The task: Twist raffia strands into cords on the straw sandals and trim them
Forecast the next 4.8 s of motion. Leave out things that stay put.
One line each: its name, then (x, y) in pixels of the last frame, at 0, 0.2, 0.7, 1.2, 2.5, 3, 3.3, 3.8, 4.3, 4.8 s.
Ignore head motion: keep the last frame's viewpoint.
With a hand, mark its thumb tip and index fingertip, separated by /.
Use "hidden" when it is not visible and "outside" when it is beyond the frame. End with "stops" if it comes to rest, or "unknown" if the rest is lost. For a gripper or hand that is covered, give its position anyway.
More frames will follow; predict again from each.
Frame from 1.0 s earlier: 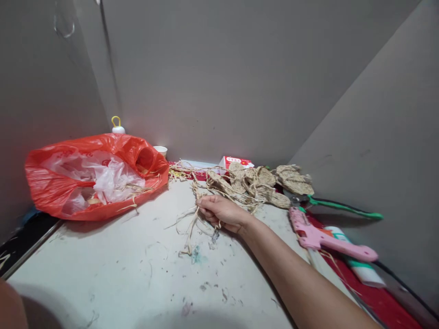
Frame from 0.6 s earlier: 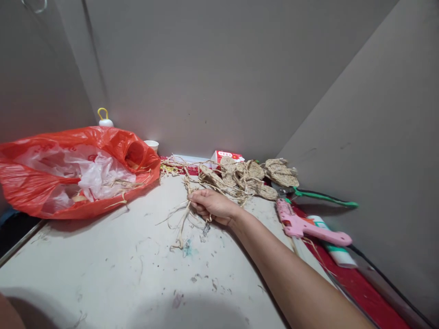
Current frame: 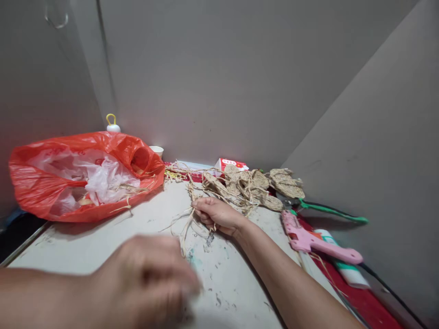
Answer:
left hand: (179, 251)/(179, 249) (186, 204)/(185, 206) (190, 208)/(191, 208) (192, 206)/(192, 207) (189, 209)/(187, 212) (187, 209)/(185, 211) (187, 210)/(186, 213) (185, 210)/(189, 210) (188, 215)/(192, 204) (183, 196)/(186, 196)
right hand: (191, 203)/(202, 214) (190, 204)/(202, 215) (191, 203)/(203, 214) (191, 203)/(202, 214) (188, 205)/(197, 217) (187, 206)/(190, 216) (184, 208)/(190, 218) (185, 207)/(196, 214) (184, 208)/(195, 216) (186, 209)/(192, 214)

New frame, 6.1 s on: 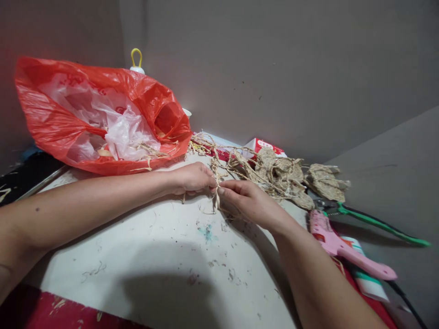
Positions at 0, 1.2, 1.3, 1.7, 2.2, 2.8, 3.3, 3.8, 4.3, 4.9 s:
left hand: (217, 187)/(213, 191) (219, 180)/(217, 184) (217, 179)/(215, 183) (214, 180)/(212, 182) (217, 185)/(214, 189) (209, 187)/(212, 194) (210, 197)/(213, 203) unknown
right hand: (214, 192)/(225, 202) (200, 215)/(199, 223) (194, 229)/(197, 242) (222, 174)/(220, 185) (212, 179)/(218, 193) (210, 183)/(215, 194) (209, 185)/(223, 197) (214, 184)/(213, 189) (214, 190)/(216, 198) (208, 192)/(217, 203)

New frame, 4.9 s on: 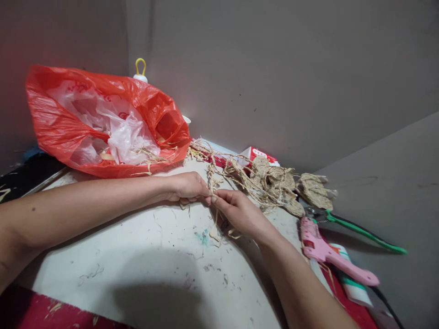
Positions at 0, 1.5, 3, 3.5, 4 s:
left hand: (214, 196)/(209, 202) (216, 190)/(213, 198) (207, 200)/(203, 209) (210, 199)/(207, 209) (213, 193)/(209, 199)
right hand: (206, 197)/(214, 209) (197, 224)/(196, 233) (207, 192)/(221, 204) (210, 191)/(220, 201) (210, 191)/(216, 201)

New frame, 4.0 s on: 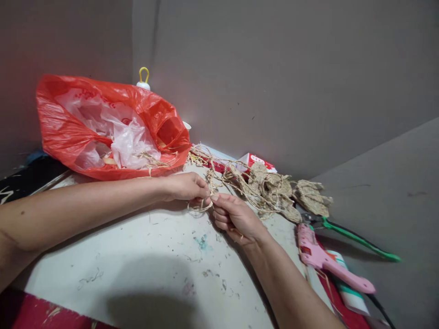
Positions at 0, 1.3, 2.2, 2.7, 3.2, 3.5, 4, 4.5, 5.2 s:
left hand: (212, 198)/(209, 204) (211, 204)/(213, 207) (186, 181)/(188, 186) (212, 200)/(211, 207) (212, 196)/(206, 203) (213, 203)/(211, 209) (212, 199)/(208, 205) (210, 201)/(206, 207) (215, 199)/(208, 202)
right hand: (210, 197)/(216, 206) (210, 202)/(215, 208) (211, 202)/(219, 210) (211, 201)/(217, 209) (211, 200)/(211, 208) (210, 202)/(213, 212) (214, 199)/(217, 209) (207, 198)/(207, 211) (208, 214)/(206, 215)

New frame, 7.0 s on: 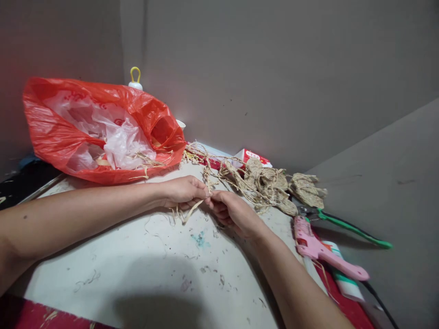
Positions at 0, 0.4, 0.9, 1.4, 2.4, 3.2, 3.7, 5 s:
single raffia strand: hidden hidden hidden hidden hidden (150, 194) (162, 173) (173, 202)
left hand: (213, 197)/(209, 204) (213, 198)/(206, 200) (204, 187)/(197, 192) (165, 166)/(159, 166) (178, 127)/(174, 133) (158, 174)/(139, 179) (161, 176)/(158, 181) (206, 199)/(204, 193)
right hand: (211, 199)/(213, 207) (208, 192)/(214, 202) (211, 192)/(223, 201) (210, 192)/(224, 201) (208, 190)/(221, 200) stops

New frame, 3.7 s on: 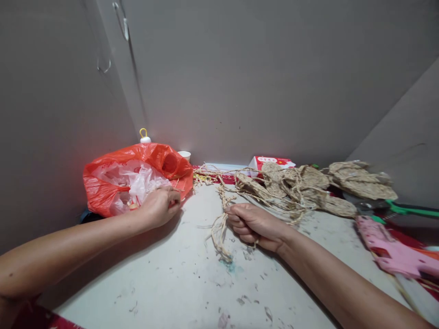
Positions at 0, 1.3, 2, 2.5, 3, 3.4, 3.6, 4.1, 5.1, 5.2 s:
single raffia strand: (178, 203) (194, 228) (189, 225) (202, 260) (201, 266) (217, 252) (225, 253) (235, 259) (244, 259) (248, 257)
left hand: (178, 205)/(176, 211) (223, 219)/(221, 214) (215, 219)/(215, 220) (216, 219)/(219, 220) (218, 225)/(224, 222) (207, 200)/(211, 200) (221, 216)/(220, 224) (219, 223)/(224, 228) (220, 215)/(220, 225) (220, 214)/(218, 225)
right hand: (223, 212)/(240, 219) (224, 211)/(241, 221) (215, 215)/(223, 228) (213, 213)/(230, 226) (213, 215)/(228, 226) (215, 212)/(226, 221) (214, 213)/(230, 223) (215, 218)/(228, 226) (217, 214)/(226, 225) (218, 214)/(226, 225)

